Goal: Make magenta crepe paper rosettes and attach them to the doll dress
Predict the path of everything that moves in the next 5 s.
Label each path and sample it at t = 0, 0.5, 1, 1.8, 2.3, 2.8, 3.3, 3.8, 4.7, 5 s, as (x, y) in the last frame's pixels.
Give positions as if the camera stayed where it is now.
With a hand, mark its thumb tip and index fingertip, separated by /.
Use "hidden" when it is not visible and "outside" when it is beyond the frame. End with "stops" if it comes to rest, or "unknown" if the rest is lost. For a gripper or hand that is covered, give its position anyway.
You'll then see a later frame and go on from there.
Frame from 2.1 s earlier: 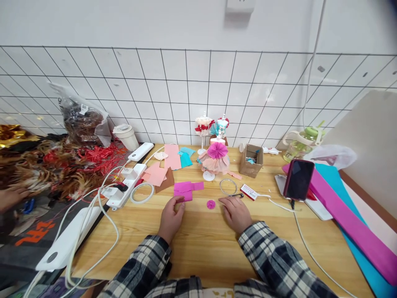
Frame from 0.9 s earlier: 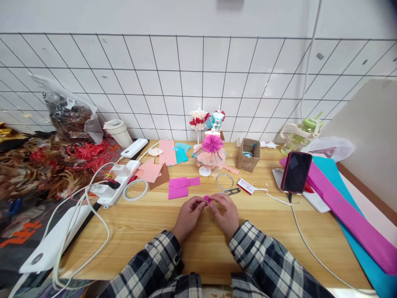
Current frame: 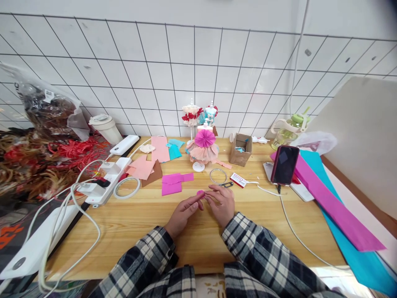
small magenta paper rosette: (200, 194) (201, 195) (199, 195) (198, 201) (196, 200) (195, 200) (193, 199) (197, 200) (199, 200) (201, 199)
left hand: (198, 204)/(204, 194) (198, 203)/(202, 192) (187, 194)/(188, 187) (196, 199)/(198, 203) (194, 197)/(195, 201) (194, 197)/(195, 201) (194, 198)/(195, 199) stops
right hand: (207, 196)/(205, 193) (212, 193)/(209, 191) (204, 197)/(208, 178) (205, 201)/(206, 183) (204, 207)/(198, 198) (204, 207)/(195, 199) (204, 207)/(194, 197) (207, 203)/(200, 196) (203, 202)/(202, 201) (203, 199)/(203, 200)

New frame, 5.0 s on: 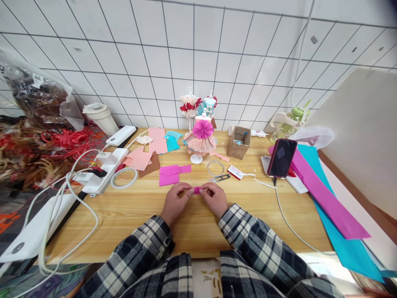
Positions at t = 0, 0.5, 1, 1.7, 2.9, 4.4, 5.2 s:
small magenta paper rosette: (197, 190) (197, 189) (203, 184) (204, 164) (199, 158) (202, 143) (202, 141)
doll mannequin with peach and magenta dress: (202, 138) (202, 138) (200, 138) (188, 154) (192, 157) (196, 139) (195, 139)
left hand: (193, 191)/(193, 191) (192, 191)/(192, 190) (200, 157)/(195, 155) (190, 171)/(193, 170) (191, 172)/(192, 164) (192, 157)/(193, 159) (190, 157)/(187, 156)
right hand: (200, 191)/(199, 192) (199, 190)/(199, 190) (204, 187)/(203, 186) (207, 164)/(208, 164) (205, 164)/(205, 162) (202, 194)/(196, 193) (202, 192)/(197, 191)

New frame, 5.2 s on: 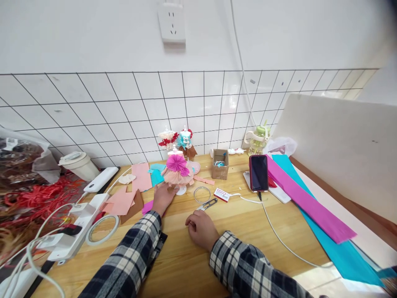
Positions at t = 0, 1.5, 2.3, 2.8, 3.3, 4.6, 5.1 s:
wide magenta crepe paper piece: (148, 207) (164, 219) (159, 213) (168, 216) (151, 208) stops
narrow magenta crepe paper piece: hidden hidden hidden (168, 233) (179, 225) (178, 223) (172, 211)
black-handled thread snips: (208, 204) (208, 204) (208, 204) (208, 204) (208, 204) (208, 203) (198, 209)
left hand: (176, 188)/(174, 187) (162, 228)/(166, 211) (160, 224)/(163, 213) (161, 229)/(167, 215) (155, 218)/(151, 209) (173, 232)/(176, 227) (169, 225)/(170, 213)
right hand: (192, 226)/(187, 225) (178, 232)/(176, 232) (177, 246)/(170, 235) (176, 248)/(170, 235) (180, 238)/(180, 236) (205, 218)/(199, 215) (202, 219)/(197, 214)

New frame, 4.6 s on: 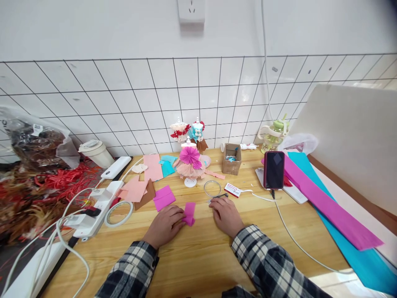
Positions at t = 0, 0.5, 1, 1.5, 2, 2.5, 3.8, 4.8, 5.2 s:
narrow magenta crepe paper piece: (189, 213) (183, 201) stops
black-handled thread snips: (220, 196) (209, 201) (212, 202) (215, 202) stops
long white tape strip: (259, 196) (259, 196) (259, 196) (259, 196) (260, 198) (262, 199) (240, 215) (233, 213) (235, 217)
left hand: (184, 221)/(187, 217) (180, 214)/(181, 203) (178, 213)/(179, 204) (179, 212)/(180, 203) (179, 214)/(181, 206) (185, 217)/(188, 208) (235, 234)/(241, 227) (227, 223)/(227, 224) (234, 233)/(234, 232)
right hand: (215, 210)/(209, 207) (212, 212)/(207, 206) (220, 208)/(214, 200) (284, 197)/(284, 195) (280, 198)/(279, 194) (274, 205)/(274, 204) (244, 234)/(241, 236) (231, 224)/(230, 225) (238, 209)/(244, 191)

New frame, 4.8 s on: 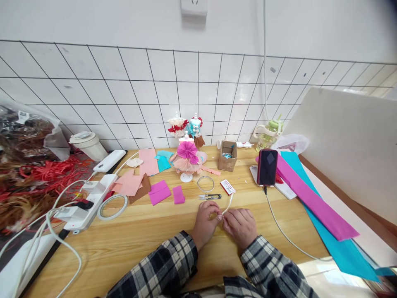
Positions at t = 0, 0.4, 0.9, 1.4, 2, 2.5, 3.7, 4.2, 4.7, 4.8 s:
long white tape strip: (228, 206) (229, 210) (235, 212) (243, 204) stops
short white tape piece: hidden hidden hidden hidden hidden hidden (183, 203) (186, 206) (190, 217) (192, 219)
left hand: (221, 216)/(221, 218) (228, 226)/(228, 225) (222, 230)/(234, 225) (198, 219)/(198, 222) (197, 219)/(197, 225) (200, 220)/(199, 226) (180, 205)/(185, 206) (178, 207)/(187, 210) (190, 216)/(192, 220) (193, 218)/(194, 223)
right hand: (225, 217)/(224, 218) (232, 203)/(239, 186) (234, 187)/(243, 169) (248, 180)/(247, 167) (243, 200)/(247, 182) unknown

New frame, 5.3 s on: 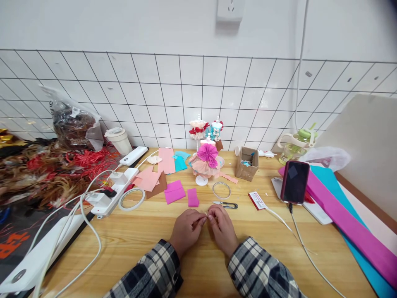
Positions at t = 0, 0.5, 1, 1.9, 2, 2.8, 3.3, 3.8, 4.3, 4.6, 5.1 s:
short white tape piece: (207, 215) (205, 216) (203, 218) (204, 218) (204, 218) (207, 220) (207, 216) (210, 211) (216, 207) (252, 157) (246, 163)
left hand: (205, 219)/(208, 220) (203, 219)/(204, 223) (201, 218)/(202, 222) (202, 219)/(202, 223) (201, 220)/(202, 224) (204, 222)/(205, 226) (200, 218)/(199, 221) (192, 211)/(189, 213) (190, 207)/(187, 209) (192, 208)/(189, 211) (194, 209)/(191, 211)
right hand: (212, 216)/(209, 218) (208, 219)/(206, 221) (207, 220)/(204, 218) (208, 220)/(206, 211) (207, 221)/(205, 217) (210, 220)/(209, 222) (214, 214)/(214, 217) (218, 210)/(219, 213) (226, 204)/(226, 209) (262, 164)/(261, 165) (256, 170)/(250, 165)

